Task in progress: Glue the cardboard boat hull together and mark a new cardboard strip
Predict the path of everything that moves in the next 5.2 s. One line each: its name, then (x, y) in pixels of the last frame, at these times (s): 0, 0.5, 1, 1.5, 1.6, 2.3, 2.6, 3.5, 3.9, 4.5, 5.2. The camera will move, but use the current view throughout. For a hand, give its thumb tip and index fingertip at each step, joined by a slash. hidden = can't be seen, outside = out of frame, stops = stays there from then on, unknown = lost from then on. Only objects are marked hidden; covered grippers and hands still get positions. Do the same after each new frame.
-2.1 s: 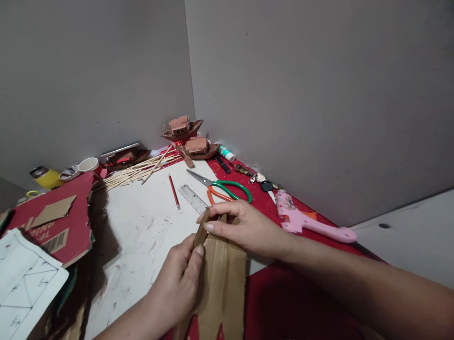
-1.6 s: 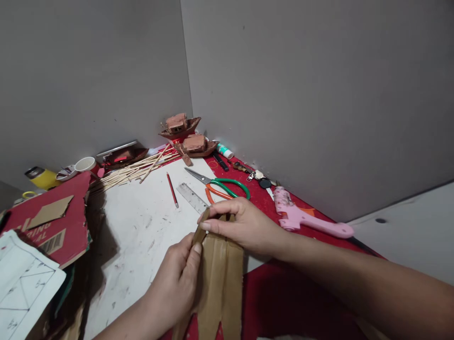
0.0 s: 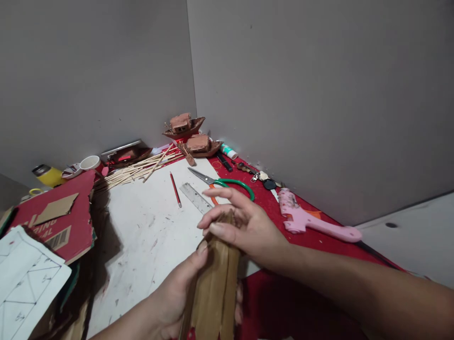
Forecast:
brown cardboard boat hull: (214, 283) (208, 257) (195, 194) (182, 243) (191, 251) (203, 261) (204, 261) (229, 287) (232, 288) (232, 289) (214, 284)
left hand: (203, 242)/(242, 282) (192, 224)/(234, 256) (169, 210)/(175, 200) (172, 212)/(173, 202) (182, 220)/(186, 207) (192, 229)/(193, 204) (194, 232)/(195, 203) (215, 249)/(219, 266) (218, 251)/(227, 254) (218, 248)/(227, 253) (212, 244)/(214, 246)
right hand: (208, 227)/(201, 198) (214, 191)/(211, 207) (235, 169)/(229, 173) (199, 210)/(194, 206) (197, 215)/(194, 209) (199, 228)/(194, 219) (199, 229)/(195, 223) (211, 236)/(202, 232) (216, 237)/(206, 235) (225, 247)/(209, 246) (220, 235)/(214, 234)

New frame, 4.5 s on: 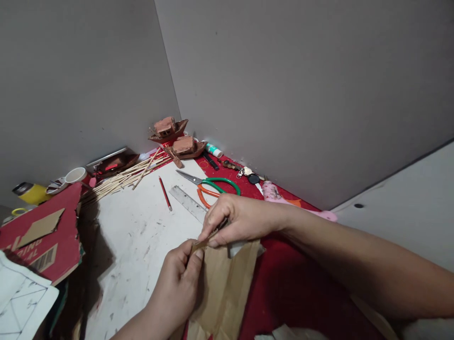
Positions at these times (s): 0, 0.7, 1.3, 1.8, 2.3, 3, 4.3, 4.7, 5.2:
brown cardboard boat hull: (221, 288) (204, 285) (204, 287) (205, 289) (203, 292) (193, 267) (194, 274) stops
left hand: (207, 249)/(217, 252) (200, 245)/(204, 247) (209, 251)/(203, 261) (211, 256)/(210, 255) (206, 253)/(205, 250) (186, 231)/(183, 225) (188, 238)/(188, 237) (160, 222)/(184, 216) (168, 224)/(178, 213)
right hand: (211, 247)/(197, 248) (207, 236)/(202, 236) (211, 239)/(203, 242) (219, 260)/(208, 254) (210, 249)/(204, 257) (203, 202)/(197, 180) (200, 235)/(200, 244) (193, 233)/(192, 239) (187, 230)/(200, 241)

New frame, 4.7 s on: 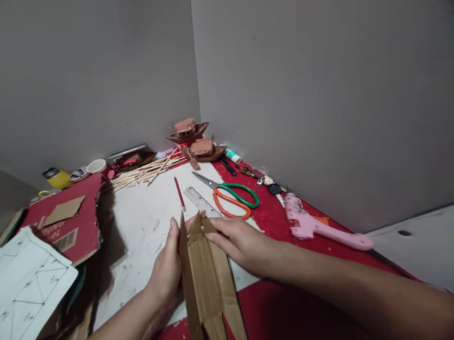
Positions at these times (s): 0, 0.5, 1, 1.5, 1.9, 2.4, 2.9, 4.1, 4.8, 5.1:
brown cardboard boat hull: (206, 277) (209, 280) (214, 283) (220, 283) (221, 278) (225, 282) (233, 284) (223, 273) (230, 290) (233, 297)
left hand: (178, 219)/(200, 217) (185, 222)/(195, 213) (189, 226)/(202, 218) (192, 223)/(206, 215) (194, 222)/(203, 215) (202, 237)/(206, 220) (207, 240)/(206, 220) (201, 223)/(217, 227) (207, 232)/(215, 224) (221, 246)/(225, 229)
right hand: (209, 235)/(207, 241) (205, 231)/(217, 244) (204, 233)/(200, 240) (204, 230)/(216, 242) (205, 228)/(217, 241) (207, 230)/(215, 243) (209, 230)/(210, 241) (221, 200)/(218, 211) (212, 220)/(215, 232) (206, 230)/(209, 241)

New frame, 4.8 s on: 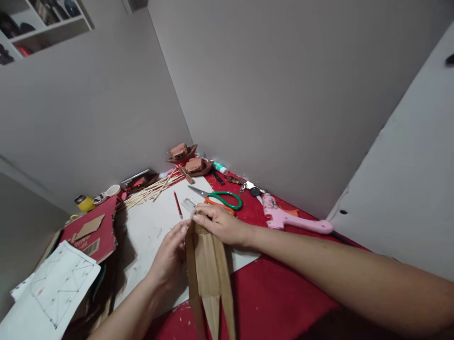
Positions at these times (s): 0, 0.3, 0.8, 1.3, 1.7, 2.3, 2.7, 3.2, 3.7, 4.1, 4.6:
brown cardboard boat hull: (207, 266) (211, 273) (211, 276) (215, 276) (217, 278) (217, 280) (217, 279) (215, 276) (215, 281) (211, 281) (203, 266)
pink hot glue gun: (283, 217) (283, 217) (283, 217) (283, 217) (283, 217) (283, 217) (283, 217) (283, 217) (272, 215) (285, 192) (208, 208)
left hand: (189, 226)/(198, 221) (201, 236)/(206, 225) (189, 230)/(198, 236) (194, 237)/(199, 238) (198, 237)/(203, 235) (199, 238)/(204, 233) (204, 240)/(205, 230) (205, 239)/(206, 226) (198, 242)/(203, 226) (195, 244)/(202, 226) (189, 234)/(194, 220)
right hand: (192, 216)/(197, 226) (191, 225)/(195, 234) (204, 237)/(205, 236) (204, 239)/(210, 242) (205, 240)/(208, 244) (205, 240)/(207, 244) (203, 240)/(205, 242) (203, 225)/(211, 223) (292, 223)/(285, 223) (266, 204)/(265, 204) (192, 221)/(186, 217)

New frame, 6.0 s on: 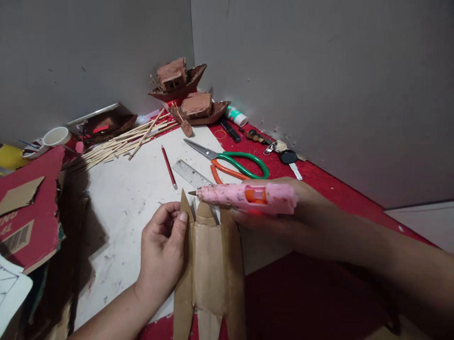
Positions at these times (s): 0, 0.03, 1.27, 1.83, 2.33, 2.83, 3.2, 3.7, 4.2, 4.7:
brown cardboard boat hull: (209, 267) (209, 268) (211, 269) (211, 269) (212, 267) (212, 265) (212, 264) (208, 267) (199, 261) (199, 266)
pink hot glue gun: (252, 196) (252, 196) (247, 200) (246, 204) (246, 212) (246, 219) (247, 228) (262, 217) (254, 160) (242, 170)
left hand: (189, 214)/(190, 210) (190, 214)/(191, 210) (189, 214)/(190, 214) (188, 214)/(190, 214) (186, 213)/(189, 214) (186, 211)/(189, 212) (186, 211)/(188, 211) (182, 214)/(186, 213) (168, 210)/(172, 208) (170, 213)/(176, 213)

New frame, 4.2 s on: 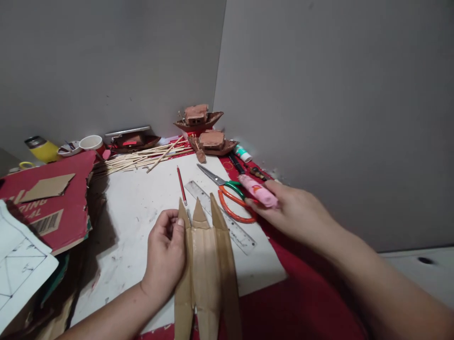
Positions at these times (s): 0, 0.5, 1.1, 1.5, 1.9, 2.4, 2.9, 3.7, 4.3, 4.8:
brown cardboard boat hull: (206, 269) (206, 273) (220, 286) (232, 288) (236, 290) (238, 291) (241, 292) (243, 296) (240, 298) (235, 299)
pink hot glue gun: (258, 192) (247, 198) stops
left hand: (184, 219)/(187, 219) (187, 222)/(190, 223) (202, 243)/(208, 236) (207, 241)/(213, 236) (207, 242)/(213, 235) (208, 241)/(216, 235) (209, 242)/(218, 237) (212, 241)/(219, 237) (212, 243)/(219, 239) (214, 242)/(218, 241)
right hand: (251, 200)/(257, 195) (248, 206)/(252, 199) (227, 241)/(236, 248) (230, 238)/(244, 249) (227, 237)/(238, 249) (227, 236)/(247, 249) (227, 236)/(252, 248) (225, 236)/(247, 248) (225, 244)/(239, 251) (223, 246)/(227, 252)

